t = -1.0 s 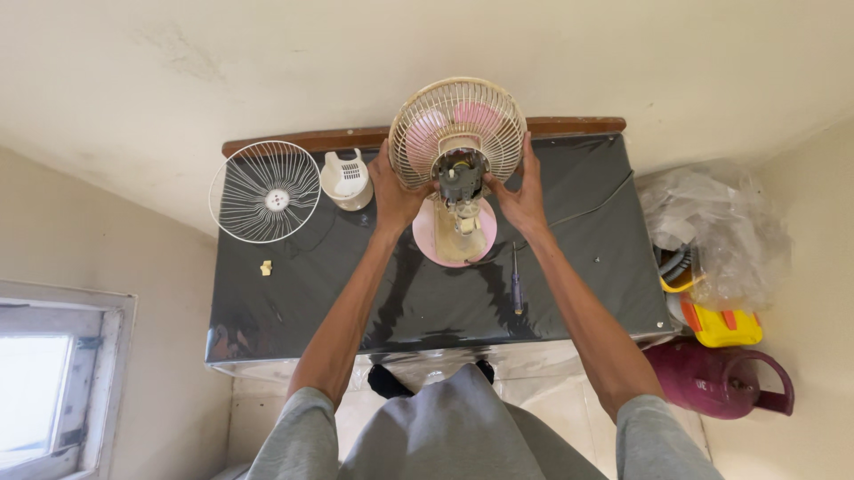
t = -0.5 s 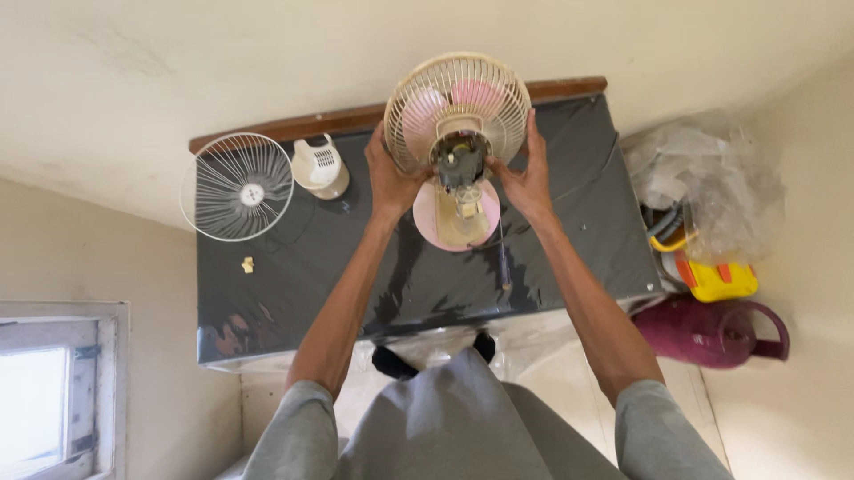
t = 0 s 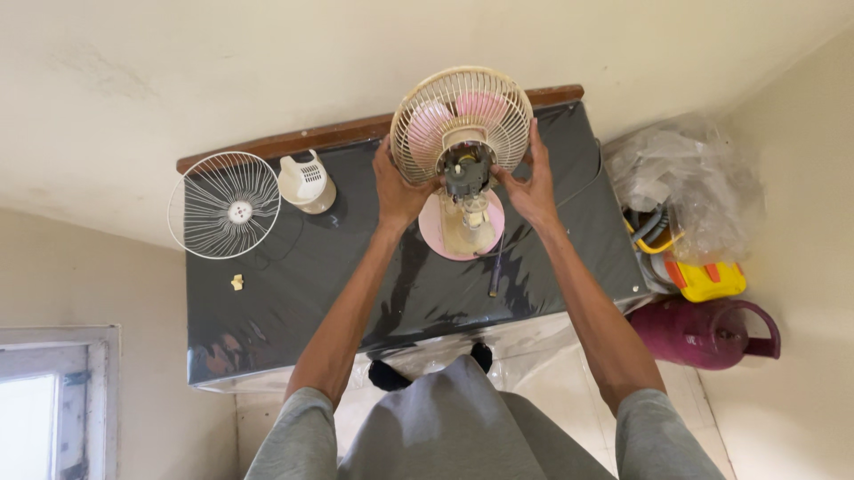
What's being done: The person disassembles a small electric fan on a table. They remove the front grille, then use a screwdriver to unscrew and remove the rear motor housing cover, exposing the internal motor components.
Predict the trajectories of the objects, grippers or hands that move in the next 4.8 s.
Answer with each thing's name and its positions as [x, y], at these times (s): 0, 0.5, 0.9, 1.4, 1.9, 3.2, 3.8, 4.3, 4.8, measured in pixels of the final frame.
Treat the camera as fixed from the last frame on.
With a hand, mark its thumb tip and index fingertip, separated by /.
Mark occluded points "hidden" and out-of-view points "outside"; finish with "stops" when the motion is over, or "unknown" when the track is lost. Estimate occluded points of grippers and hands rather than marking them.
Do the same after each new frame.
small pink and cream electric fan: [463, 160] [473, 156] [470, 157] [474, 162] [477, 172] [487, 177] stops
purple-handled screwdriver: [496, 271] [496, 271] [496, 271] [496, 271] [496, 271] [496, 271] [496, 271] [499, 268] [545, 283]
left hand: [448, 180]/[390, 135] [457, 174]/[402, 132] [452, 177]/[399, 136] [456, 181]/[400, 139] [457, 187]/[398, 146] [464, 195]/[411, 143] [448, 217]/[409, 181] [460, 232]/[453, 217] [444, 222]/[441, 210]
right hand: [494, 171]/[535, 117] [503, 167]/[543, 114] [498, 172]/[535, 120] [500, 174]/[538, 131] [502, 183]/[548, 143] [514, 191]/[561, 151] [505, 246]/[515, 246] [492, 270]/[507, 266] [529, 260]/[527, 263]

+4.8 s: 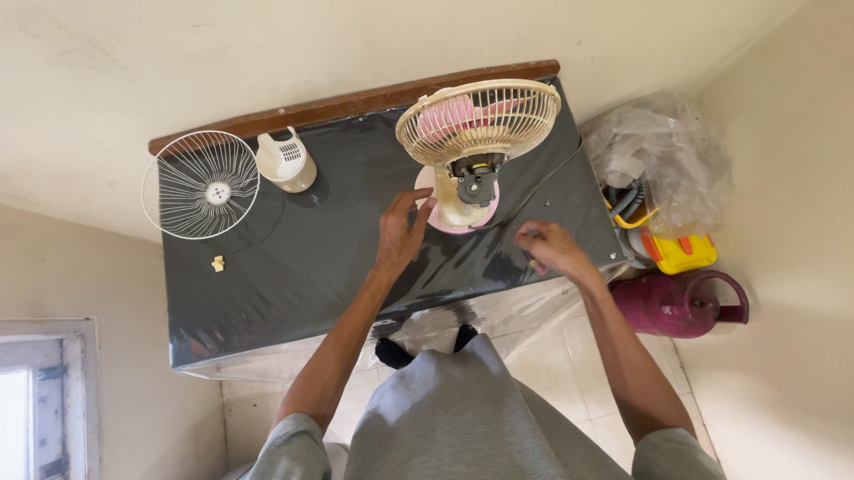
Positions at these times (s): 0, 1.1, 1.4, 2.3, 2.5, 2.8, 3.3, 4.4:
purple-handled screwdriver: [535, 261] [532, 150] [512, 155] [500, 148] [493, 150] [487, 146] [482, 139] [473, 156]
left hand: [432, 202]/[428, 189] [443, 190]/[450, 181] [452, 190]/[459, 179] stops
right hand: [519, 239]/[516, 242] [528, 150]/[521, 146] [508, 155]/[507, 148] [492, 148]/[498, 142] [492, 151]/[492, 143] [482, 154]/[483, 119] [475, 142]/[468, 111] [476, 137]/[456, 114]

